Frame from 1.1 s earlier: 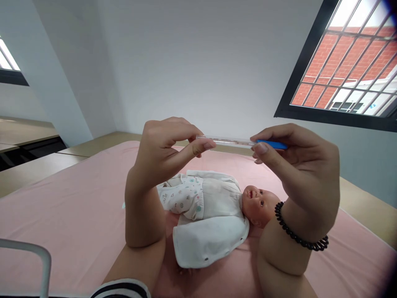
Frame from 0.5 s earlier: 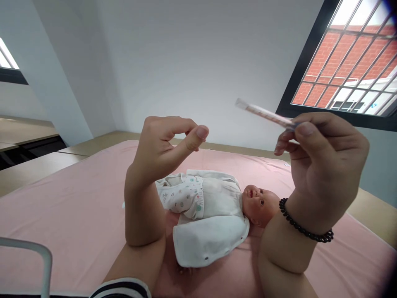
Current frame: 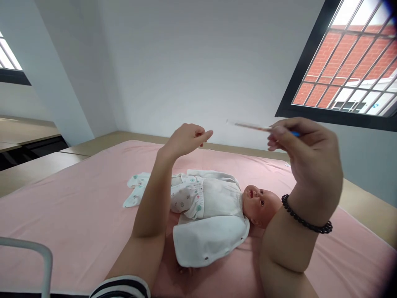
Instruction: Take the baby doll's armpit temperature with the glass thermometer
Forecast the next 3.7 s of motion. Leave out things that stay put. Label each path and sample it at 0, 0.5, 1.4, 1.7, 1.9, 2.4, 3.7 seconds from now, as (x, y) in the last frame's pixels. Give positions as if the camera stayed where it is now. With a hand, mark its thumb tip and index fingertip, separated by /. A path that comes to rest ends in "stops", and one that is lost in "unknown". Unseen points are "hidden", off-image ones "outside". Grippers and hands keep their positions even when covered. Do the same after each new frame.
glass thermometer with blue end: (264, 129) (247, 154) (266, 151) (281, 161) (276, 171) (260, 187) hidden
left hand: (213, 129)/(202, 145) (201, 176)/(197, 175) (203, 165)/(199, 164) (208, 180)/(201, 174) (207, 181)/(204, 177) (209, 175)/(209, 173) (214, 191)/(221, 180)
right hand: (285, 127)/(283, 129) (247, 153)/(251, 158) (268, 153)/(271, 156) (227, 185)/(227, 179) (262, 175)/(262, 174) (265, 182)/(260, 182) (240, 195)/(237, 194)

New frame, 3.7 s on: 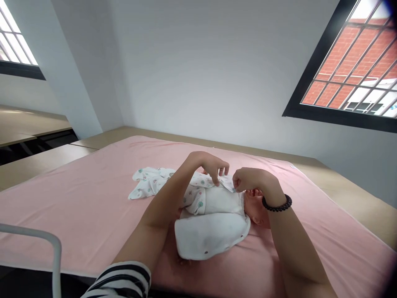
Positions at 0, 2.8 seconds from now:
white patterned baby jacket: (214, 215) (218, 207)
left hand: (216, 187)/(224, 177) (184, 217)/(184, 228)
right hand: (242, 193)/(239, 192) (245, 226)/(238, 227)

